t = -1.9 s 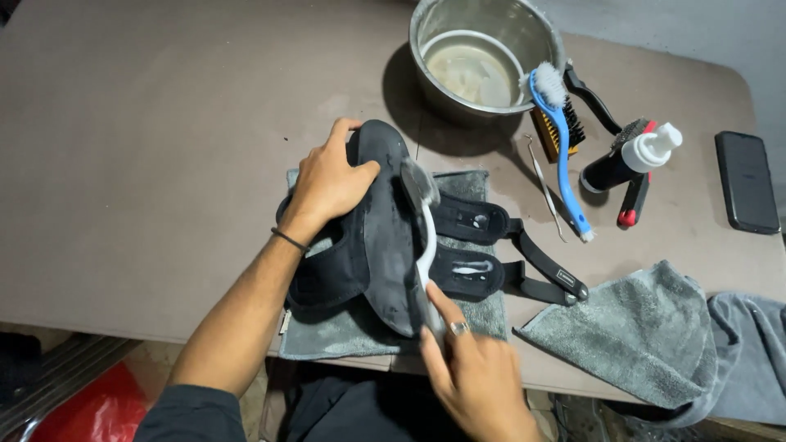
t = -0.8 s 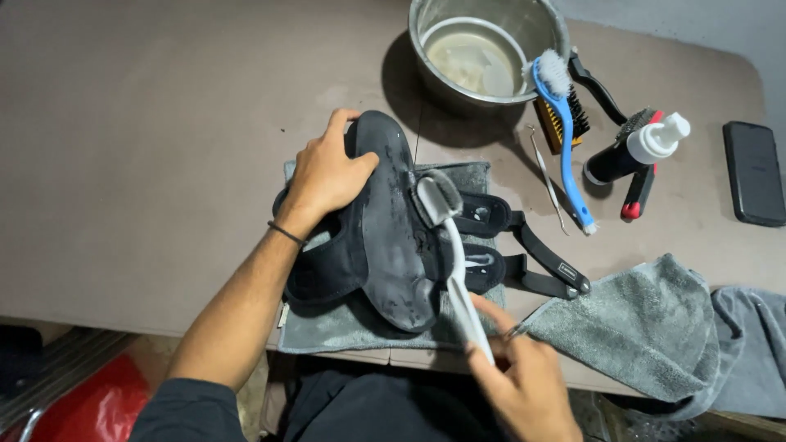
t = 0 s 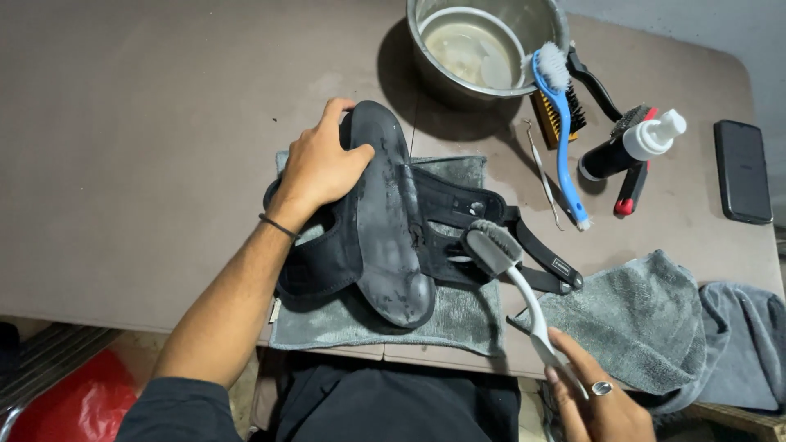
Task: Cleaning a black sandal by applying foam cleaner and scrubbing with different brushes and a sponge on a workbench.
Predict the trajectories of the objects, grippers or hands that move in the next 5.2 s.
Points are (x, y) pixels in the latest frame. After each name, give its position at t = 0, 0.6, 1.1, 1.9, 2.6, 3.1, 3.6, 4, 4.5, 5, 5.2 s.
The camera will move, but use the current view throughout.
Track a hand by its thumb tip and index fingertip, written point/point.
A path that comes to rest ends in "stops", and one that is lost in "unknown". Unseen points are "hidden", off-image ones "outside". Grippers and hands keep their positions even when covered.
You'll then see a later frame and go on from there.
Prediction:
white-handled scrub brush: (532, 302) (503, 234) (511, 225) (509, 214) (512, 216) (481, 232) (467, 221) (457, 236) (455, 221) (457, 235) (455, 233)
left hand: (363, 149)/(355, 111) (411, 184)/(398, 125) (419, 211)/(420, 176) (408, 223)/(409, 146) (407, 223)/(406, 140) (411, 221)/(413, 140) (412, 220)/(407, 148) (411, 221)/(396, 164) stops
right hand: (552, 378)/(552, 331) (536, 273)/(529, 248) (548, 252)/(538, 235) (533, 241)/(534, 221) (543, 237)/(539, 222) (512, 254)/(503, 236) (494, 258)/(497, 221) (486, 281)/(486, 242) (465, 278)/(468, 239) (460, 312)/(466, 258) (459, 317)/(462, 256)

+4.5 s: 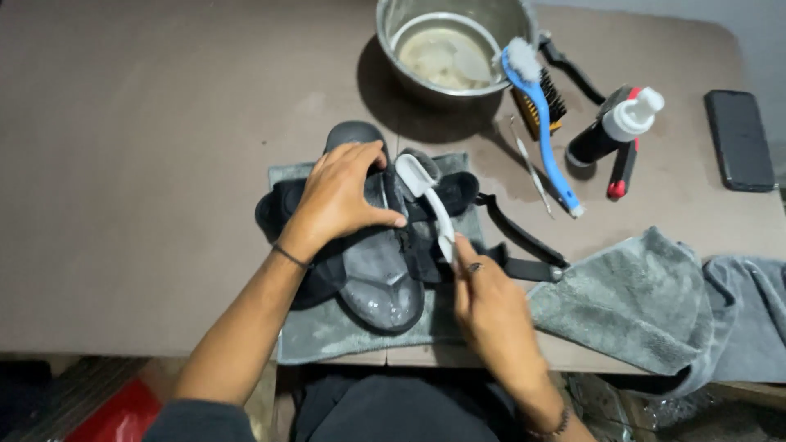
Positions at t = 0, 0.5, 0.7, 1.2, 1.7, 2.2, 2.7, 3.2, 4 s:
white-handled scrub brush: (443, 221) (448, 234) (446, 232) (455, 235) (458, 222) (495, 230) (526, 198) (522, 185) (495, 189)
left hand: (402, 225)/(382, 173) (403, 227)/(381, 175) (405, 226)/(382, 173) (401, 225)/(381, 174) (404, 226)/(383, 172) (409, 220)/(411, 194) (411, 218)/(413, 201) (412, 220)/(422, 207) (500, 259)/(467, 206)
right hand: (459, 275)/(457, 237) (458, 309)/(458, 256) (458, 315)/(456, 254) (468, 308)/(466, 255) (469, 280)/(468, 234) (514, 283)/(511, 248) (547, 247)/(546, 219) (562, 212)/(550, 199) (526, 209)/(511, 189)

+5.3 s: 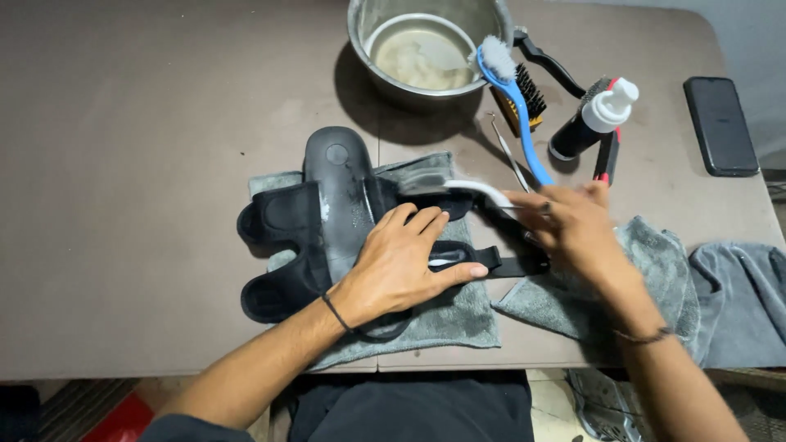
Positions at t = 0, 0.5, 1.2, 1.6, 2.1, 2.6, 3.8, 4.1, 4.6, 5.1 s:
white-handled scrub brush: (489, 192) (514, 188) (533, 198) (534, 205) (543, 206) (481, 225) (498, 262) (481, 264) (454, 268) (443, 281)
left hand: (480, 272)/(443, 218) (480, 268)/(445, 215) (425, 215)/(426, 191) (434, 224)/(435, 207) (406, 203)/(413, 180) (394, 193)/(395, 163) (389, 182)/(388, 189) (398, 203)/(391, 191) (391, 176)/(387, 182) (386, 170)/(384, 172)
right hand: (523, 222)/(505, 198) (551, 223)/(533, 193) (558, 232)/(552, 214) (555, 240)/(553, 216) (568, 238)/(561, 221) (507, 234)/(500, 221) (539, 290)/(523, 261) (511, 294)/(503, 262) (479, 301)/(475, 269) (464, 320)/(461, 282)

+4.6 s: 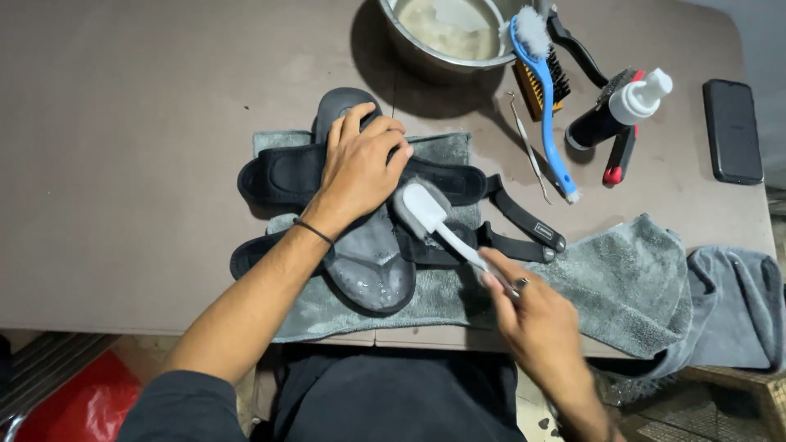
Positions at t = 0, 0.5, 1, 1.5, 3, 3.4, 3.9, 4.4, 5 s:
white-handled scrub brush: (463, 248) (450, 260) (448, 248) (451, 239) (478, 268) (544, 271) (527, 267) (518, 254) (500, 271)
left hand: (407, 147)/(401, 153) (403, 140)/(400, 142) (396, 137)/(402, 138) (391, 127)/(400, 128) (407, 154)/(402, 145) (405, 152)/(401, 146) stops
right hand: (487, 283)/(484, 251) (469, 300)/(468, 263) (460, 303)/(457, 264) (471, 286)/(464, 252) (505, 348)/(495, 286) (555, 338)/(553, 304) (562, 333)/(556, 284) (553, 305)/(542, 268) (539, 328)/(524, 284)

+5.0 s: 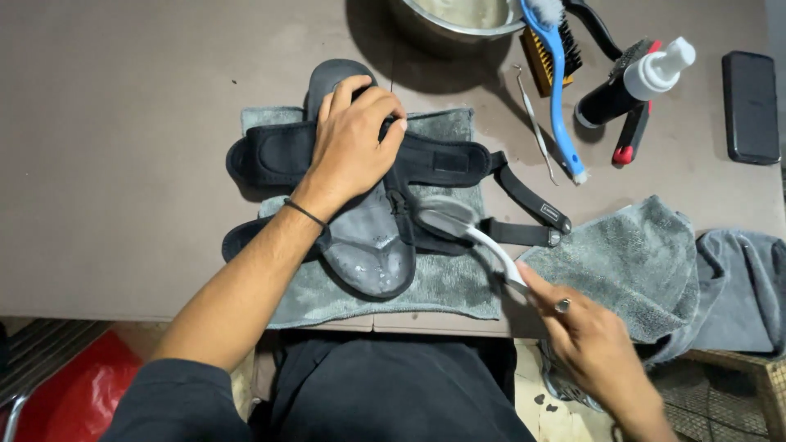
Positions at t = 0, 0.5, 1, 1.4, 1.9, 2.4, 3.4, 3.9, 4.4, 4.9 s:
white-handled scrub brush: (501, 254) (504, 267) (521, 266) (506, 255) (518, 259) (549, 276) (518, 239) (493, 238) (463, 248) (444, 207)
left hand: (402, 123)/(399, 123) (400, 124)/(397, 123) (401, 122)/(398, 122) (399, 121)/(398, 122) (400, 122)/(399, 123) (402, 123)/(398, 124) (400, 121)/(398, 122) (379, 112)/(400, 96) (353, 103)/(377, 74) (352, 105)/(379, 71)
right hand: (540, 312)/(525, 267) (554, 330)/(532, 282) (562, 327)/(546, 281) (549, 314)/(532, 267) (567, 327)/(544, 273) (607, 347)/(579, 291) (549, 302)/(547, 258) (529, 292)/(522, 253) (501, 282)/(486, 252) (472, 245)/(476, 207)

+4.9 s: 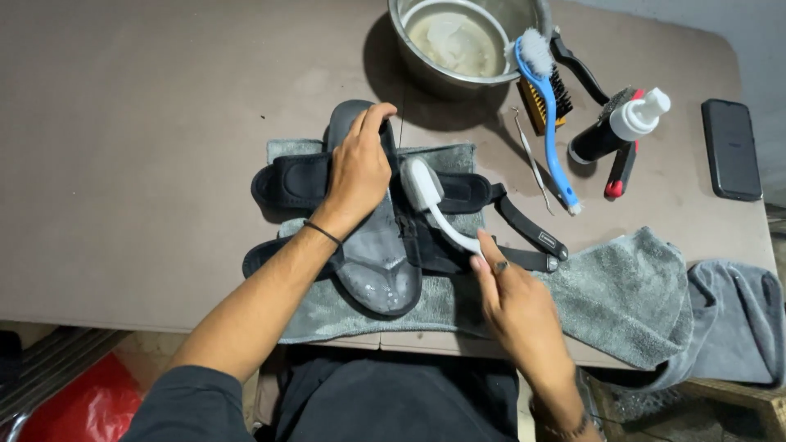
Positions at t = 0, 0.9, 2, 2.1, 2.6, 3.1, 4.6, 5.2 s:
white-handled scrub brush: (451, 232) (455, 220) (467, 201) (472, 201) (486, 226) (476, 236) (483, 226) (485, 202)
left hand: (369, 139)/(394, 110) (387, 114)/(383, 98) (374, 110)/(386, 103) (377, 110)/(385, 102) (381, 111)/(390, 105) (389, 114)/(390, 104) stops
right hand: (476, 268)/(480, 232) (493, 263)/(486, 231) (502, 237)/(498, 210) (505, 241)/(502, 217) (526, 281)/(528, 244) (505, 289)/(509, 253) (530, 266)/(531, 244) (517, 259)/(523, 231)

